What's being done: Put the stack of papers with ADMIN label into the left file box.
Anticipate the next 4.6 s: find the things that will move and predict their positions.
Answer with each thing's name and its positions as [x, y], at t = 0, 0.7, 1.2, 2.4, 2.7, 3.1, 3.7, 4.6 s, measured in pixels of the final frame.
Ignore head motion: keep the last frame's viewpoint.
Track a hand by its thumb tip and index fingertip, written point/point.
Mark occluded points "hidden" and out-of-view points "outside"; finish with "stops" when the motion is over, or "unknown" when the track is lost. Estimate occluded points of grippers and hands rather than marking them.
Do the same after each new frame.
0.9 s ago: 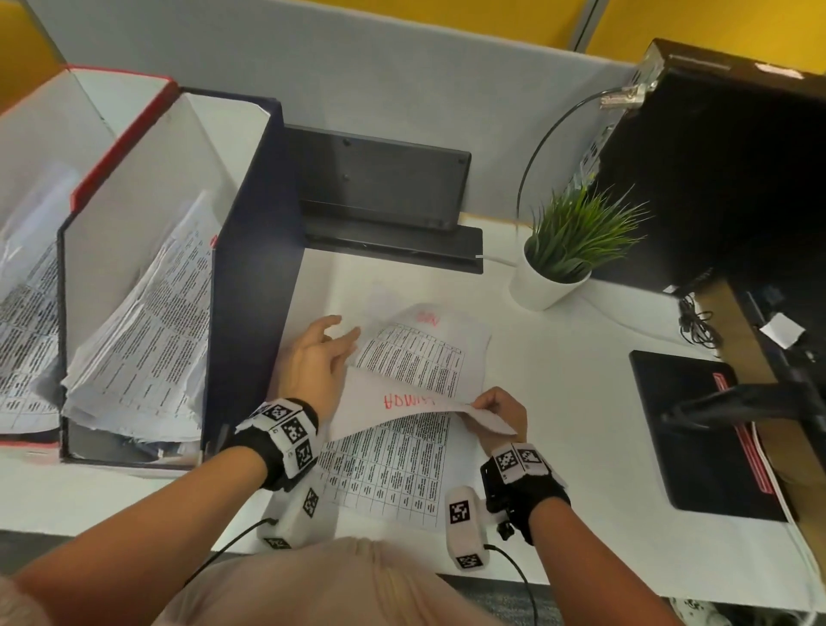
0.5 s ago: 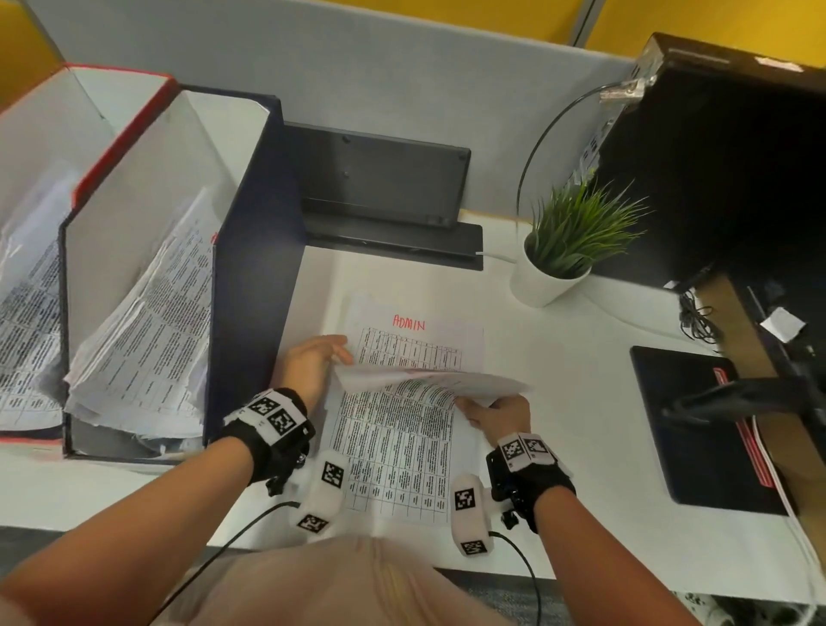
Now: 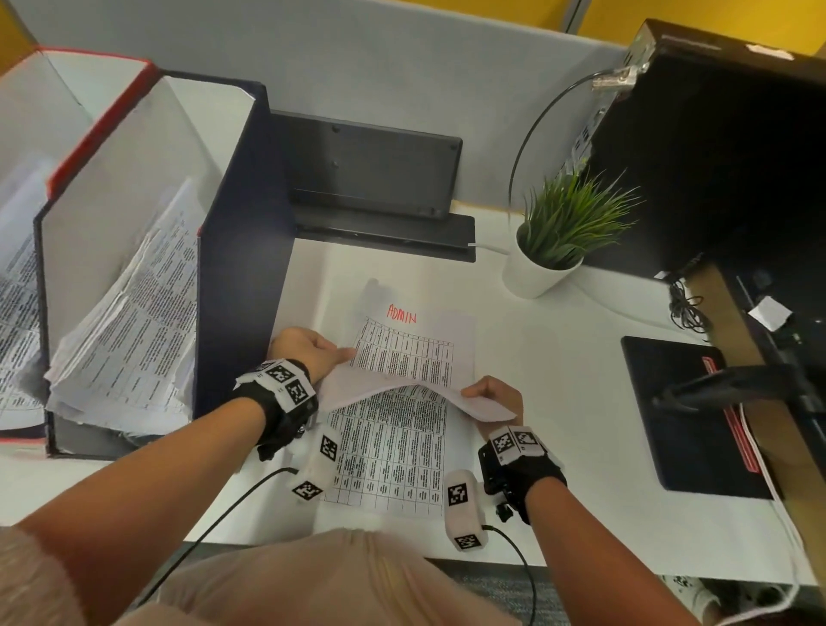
stack of printed papers with red ADMIN label: [400, 407] [401, 399] [398, 408] [398, 406] [401, 396] [410, 374] [419, 306] [152, 126]
left hand: [355, 350]/[335, 357] [331, 353]/[340, 350] [334, 341]/[326, 340] [343, 352]/[343, 350] [326, 313]/[345, 345] [370, 335]/[372, 316] [371, 293]/[364, 270] [115, 173]/[97, 153]
right hand: [462, 402]/[462, 398] [447, 386]/[474, 366] [469, 404]/[470, 404] [469, 402]/[469, 396] [452, 378]/[468, 383] [470, 356]/[503, 357] [469, 301]/[485, 286] [459, 366]/[480, 341]

